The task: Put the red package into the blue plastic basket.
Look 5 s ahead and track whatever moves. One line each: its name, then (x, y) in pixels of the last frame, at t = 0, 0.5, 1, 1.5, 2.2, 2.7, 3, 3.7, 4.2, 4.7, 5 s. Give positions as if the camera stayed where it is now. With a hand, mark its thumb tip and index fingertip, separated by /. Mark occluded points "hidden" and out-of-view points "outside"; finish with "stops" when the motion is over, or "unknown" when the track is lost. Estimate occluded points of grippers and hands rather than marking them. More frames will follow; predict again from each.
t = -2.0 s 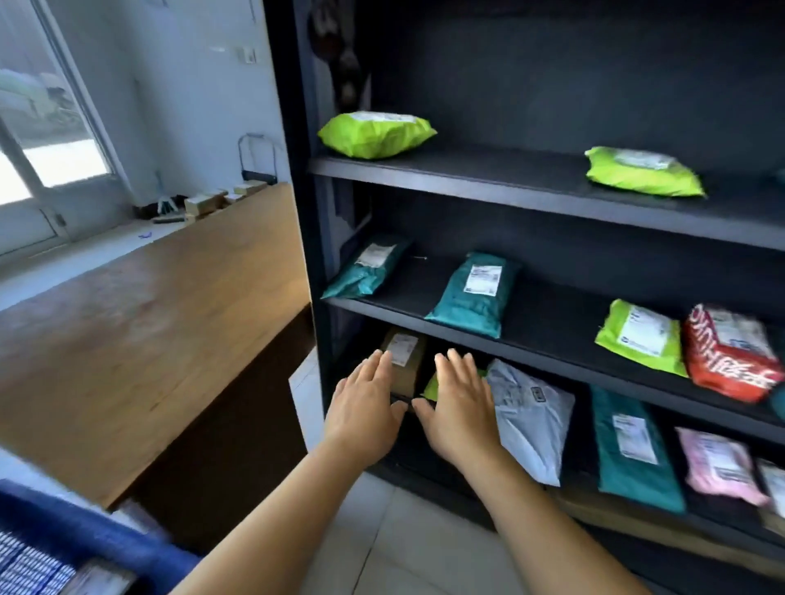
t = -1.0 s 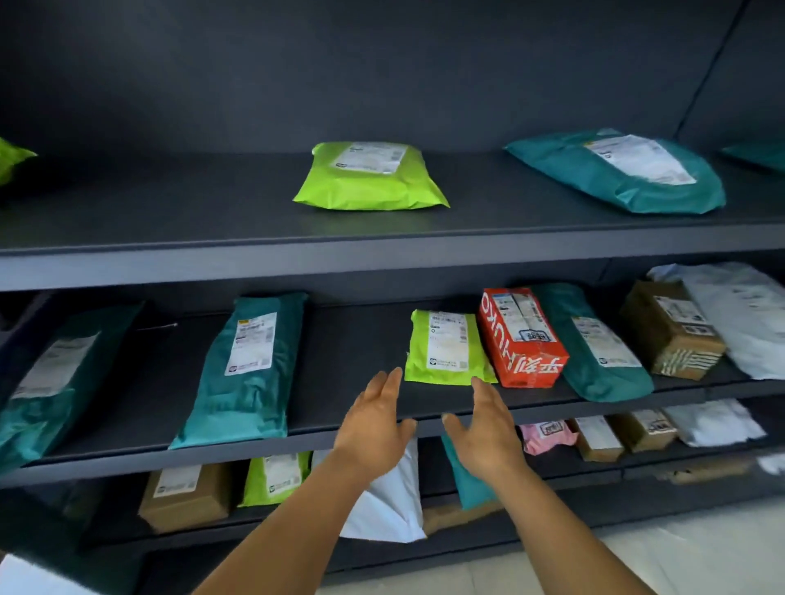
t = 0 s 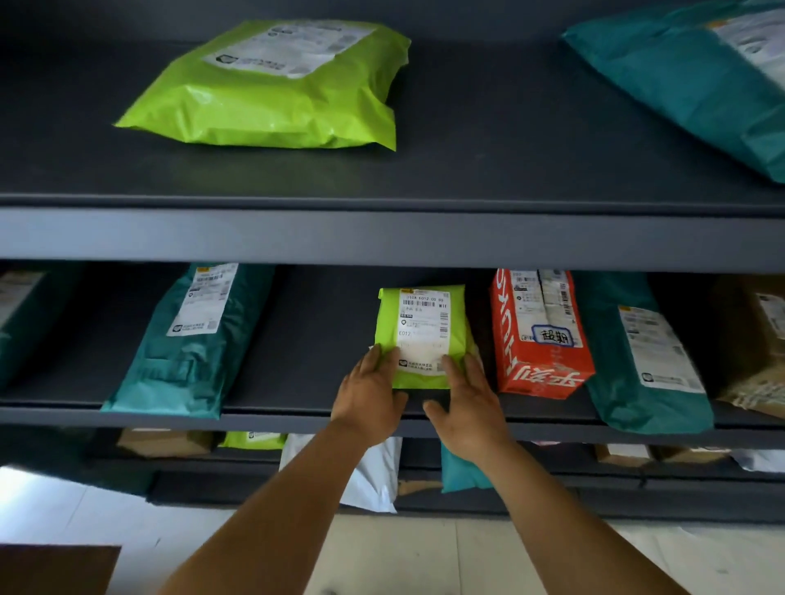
red box with white label: (540, 329) (540, 329) (538, 319) (542, 307) (290, 445) outside hidden hidden hidden hidden outside
left hand: (403, 388)/(393, 342) (445, 368)/(418, 315) (539, 365)/(510, 318) (547, 355)/(529, 314) (308, 548)/(267, 477) outside unknown
right hand: (423, 395)/(445, 348) (447, 369)/(480, 312) (549, 349)/(580, 323) (559, 336)/(581, 300) (304, 514)/(317, 442) outside unknown

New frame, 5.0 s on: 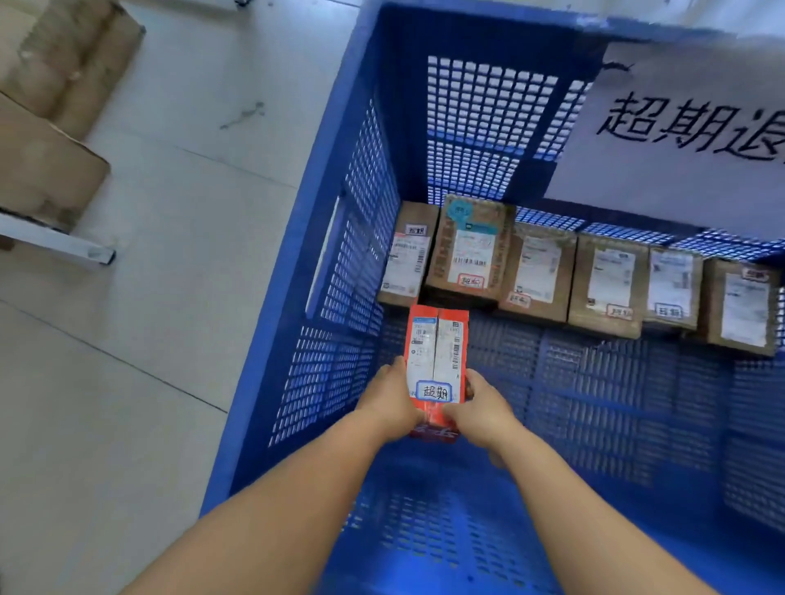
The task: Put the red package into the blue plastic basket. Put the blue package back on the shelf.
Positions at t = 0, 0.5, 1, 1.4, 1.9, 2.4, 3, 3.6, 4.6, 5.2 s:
red box with white label: (437, 364) (413, 358) (406, 360) (408, 363) (408, 363) (408, 363) hidden hidden hidden hidden
left hand: (427, 413)/(416, 376) (406, 385)/(396, 354) (408, 384)/(396, 345) (480, 375)/(455, 317) outside unknown
right hand: (438, 405)/(441, 376) (404, 397)/(412, 368) (420, 385)/(434, 361) (516, 375)/(543, 327) outside unknown

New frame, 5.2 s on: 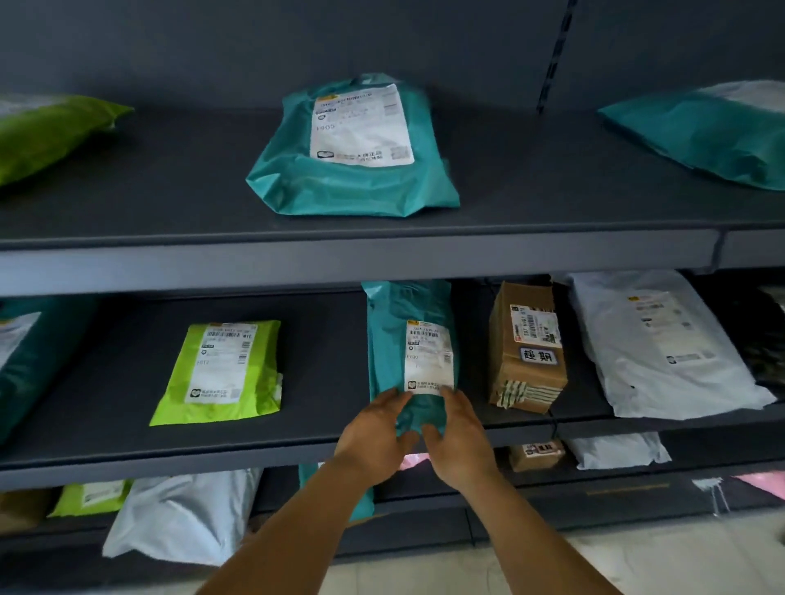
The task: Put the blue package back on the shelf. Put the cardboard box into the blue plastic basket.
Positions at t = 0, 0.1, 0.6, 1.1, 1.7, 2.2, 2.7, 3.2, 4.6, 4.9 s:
small cardboard box with striped end: (527, 346) (527, 346) (527, 346) (527, 339) (448, 332) (113, 560) hidden hidden hidden hidden
left hand: (416, 428)/(408, 384) (413, 424)/(406, 384) (454, 408)/(425, 353) (539, 371)/(511, 338) (456, 370)/(438, 339) outside unknown
right hand: (425, 421)/(442, 383) (426, 420)/(440, 379) (463, 391)/(481, 335) (547, 370)/(550, 343) (472, 358)/(470, 318) outside/(154, 533) unknown

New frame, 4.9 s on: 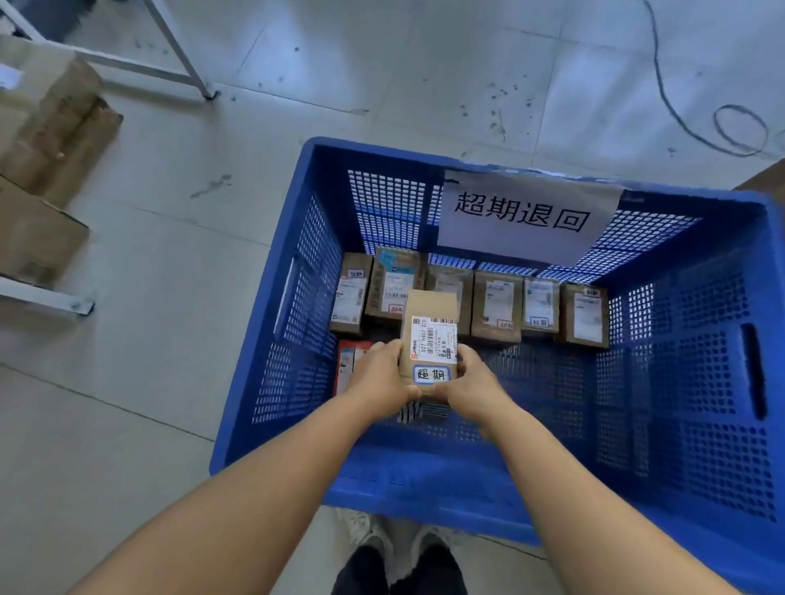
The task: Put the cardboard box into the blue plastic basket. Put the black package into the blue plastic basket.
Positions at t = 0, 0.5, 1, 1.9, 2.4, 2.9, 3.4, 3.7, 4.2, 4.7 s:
small cardboard box with striped end: (430, 346) (409, 369) (389, 366) (384, 342) (384, 342) hidden hidden hidden hidden hidden
left hand: (428, 392)/(416, 354) (411, 397)/(402, 371) (377, 392)/(377, 372) (434, 357)/(422, 313) (605, 411)/(605, 313) unknown
right hand: (420, 388)/(436, 351) (406, 399)/(409, 374) (395, 401)/(391, 375) (458, 360)/(484, 324) (639, 455)/(732, 403) unknown

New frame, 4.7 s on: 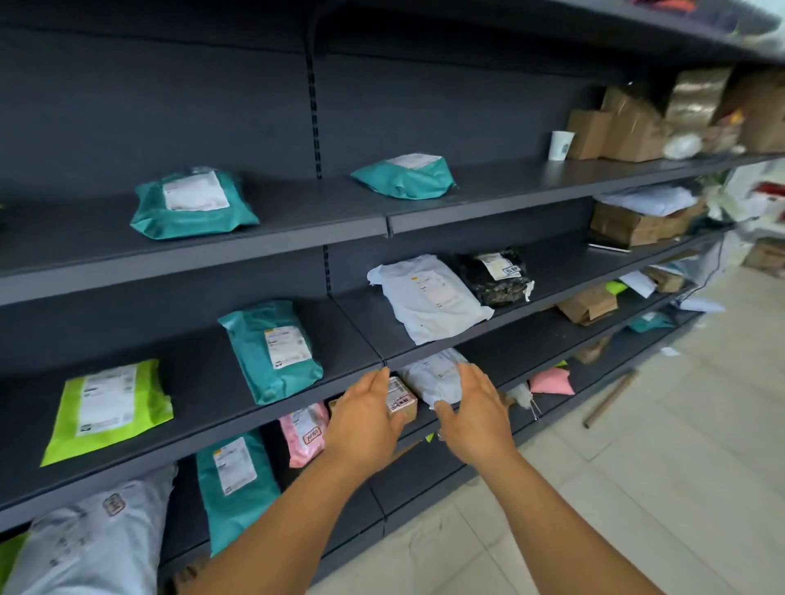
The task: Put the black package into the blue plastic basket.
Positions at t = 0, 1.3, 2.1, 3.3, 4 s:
black plastic package: (493, 276) (493, 276) (496, 273) (462, 270) (271, 460)
left hand: (404, 403)/(382, 358) (430, 334)/(409, 317) (497, 287)/(473, 265) (473, 295)/(440, 261) (320, 521)/(208, 495)
right hand: (438, 398)/(458, 362) (449, 325)/(448, 303) (506, 273)/(522, 255) (479, 276)/(491, 248) (316, 474)/(314, 386)

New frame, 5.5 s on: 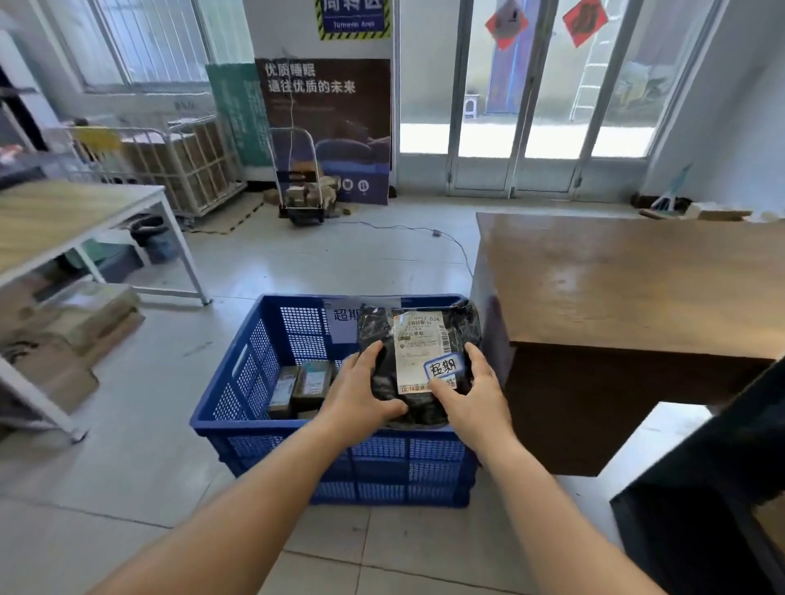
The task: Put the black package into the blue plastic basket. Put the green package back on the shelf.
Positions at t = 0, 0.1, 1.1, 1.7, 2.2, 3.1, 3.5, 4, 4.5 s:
black plastic package: (417, 359) (399, 344) (355, 341) (357, 417) (351, 443) (339, 427) (350, 432) (350, 432) hidden
left hand: (407, 404)/(378, 337) (384, 379)/(359, 321) (344, 334)/(328, 317) (340, 404)/(329, 385) (336, 433)/(330, 413) (334, 409)/(326, 391) (343, 350)/(331, 331) (367, 294)/(360, 271) (432, 283)/(435, 253)
right hand: (433, 375)/(467, 338) (410, 353)/(441, 320) (364, 319)/(374, 318) (362, 399)/(380, 389) (353, 429)/(367, 419) (342, 408)/(355, 396) (351, 348)/(364, 334) (378, 296)/(400, 280) (448, 283)/(484, 268)

